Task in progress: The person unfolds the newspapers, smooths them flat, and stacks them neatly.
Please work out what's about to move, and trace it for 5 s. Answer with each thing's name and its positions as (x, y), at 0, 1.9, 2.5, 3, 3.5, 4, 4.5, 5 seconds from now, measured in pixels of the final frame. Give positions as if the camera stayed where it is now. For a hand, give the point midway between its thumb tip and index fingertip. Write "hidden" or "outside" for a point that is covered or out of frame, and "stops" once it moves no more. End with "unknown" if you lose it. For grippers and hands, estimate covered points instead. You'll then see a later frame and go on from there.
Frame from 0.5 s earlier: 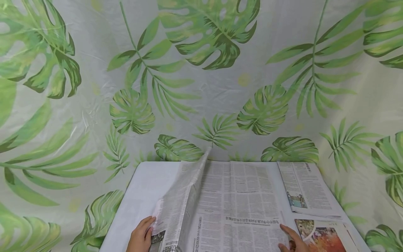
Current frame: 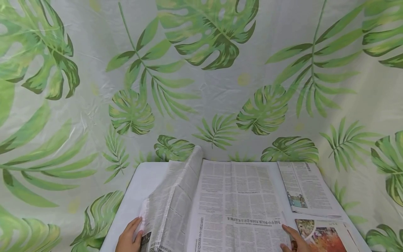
text-heavy newspaper with black-and-white photo: (209, 210) (200, 210) stops
left hand: (146, 222) (113, 235) (112, 233) (108, 236) (117, 232) (147, 216) (167, 210) (176, 213)
right hand: (283, 235) (292, 233) (291, 227) (297, 216) (294, 205) (291, 202) (295, 204) (299, 204)

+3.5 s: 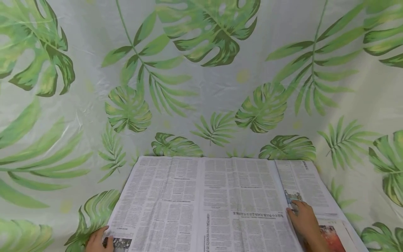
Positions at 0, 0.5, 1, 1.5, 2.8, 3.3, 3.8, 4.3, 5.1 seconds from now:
newspaper with red masthead and teal illustration: (304, 186) (304, 186) (304, 187) (304, 187) (279, 182) (263, 186) (250, 193) (241, 202) (236, 206)
left hand: (113, 231) (144, 215) (165, 209) (174, 212) (180, 213) (189, 211) (206, 210) (217, 212) (218, 213)
right hand: (292, 204) (288, 201) (293, 203) (296, 203) (277, 196) (261, 200) (243, 208) (229, 219) (229, 226)

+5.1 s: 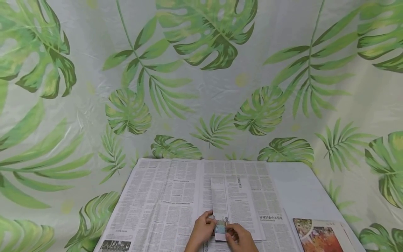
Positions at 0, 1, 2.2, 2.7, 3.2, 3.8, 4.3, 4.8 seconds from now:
newspaper with red masthead and teal illustration: (236, 207) (223, 209) (217, 206) stops
left hand: (217, 214) (206, 215) (232, 223) (237, 222) (236, 221) (234, 222) (232, 229) (228, 229)
right hand: (228, 228) (247, 223) (241, 223) (240, 224) (241, 225) (241, 227) (239, 227) (237, 226)

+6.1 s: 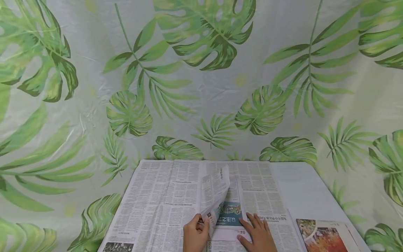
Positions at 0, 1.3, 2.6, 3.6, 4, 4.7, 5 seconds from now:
newspaper with red masthead and teal illustration: (218, 204) (206, 206) (210, 207) (211, 208) (211, 208) (214, 211) (217, 212)
left hand: (211, 218) (175, 220) (174, 227) (175, 225) (176, 223) (179, 225) (181, 227)

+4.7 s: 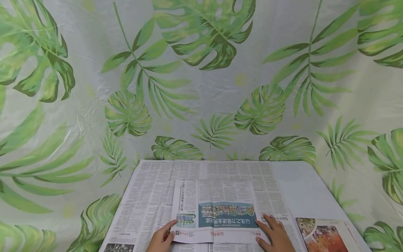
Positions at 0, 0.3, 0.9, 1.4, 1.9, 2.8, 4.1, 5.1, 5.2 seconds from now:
newspaper with red masthead and teal illustration: (215, 211) (218, 212) (219, 213) (219, 213) (219, 213) (218, 212) (221, 215) (220, 219) (220, 220)
left hand: (180, 225) (181, 227) (185, 226) (184, 222) (183, 219) (181, 210) (177, 209) (173, 201) (174, 201)
right hand: (257, 227) (260, 228) (262, 228) (265, 226) (268, 227) (263, 218) (266, 211) stops

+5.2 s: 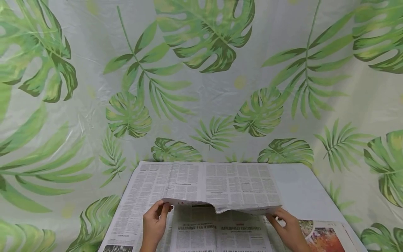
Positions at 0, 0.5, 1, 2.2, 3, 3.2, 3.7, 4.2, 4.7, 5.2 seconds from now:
newspaper with red masthead and teal illustration: (220, 220) (219, 220) (219, 215) (217, 213) (217, 207) (217, 205) (217, 203) (218, 203) stops
left hand: (173, 201) (176, 200) (177, 197) (179, 195) (179, 197) (179, 197) (180, 198) (180, 199) (181, 197) (183, 206)
right hand: (267, 212) (266, 212) (263, 207) (259, 202) stops

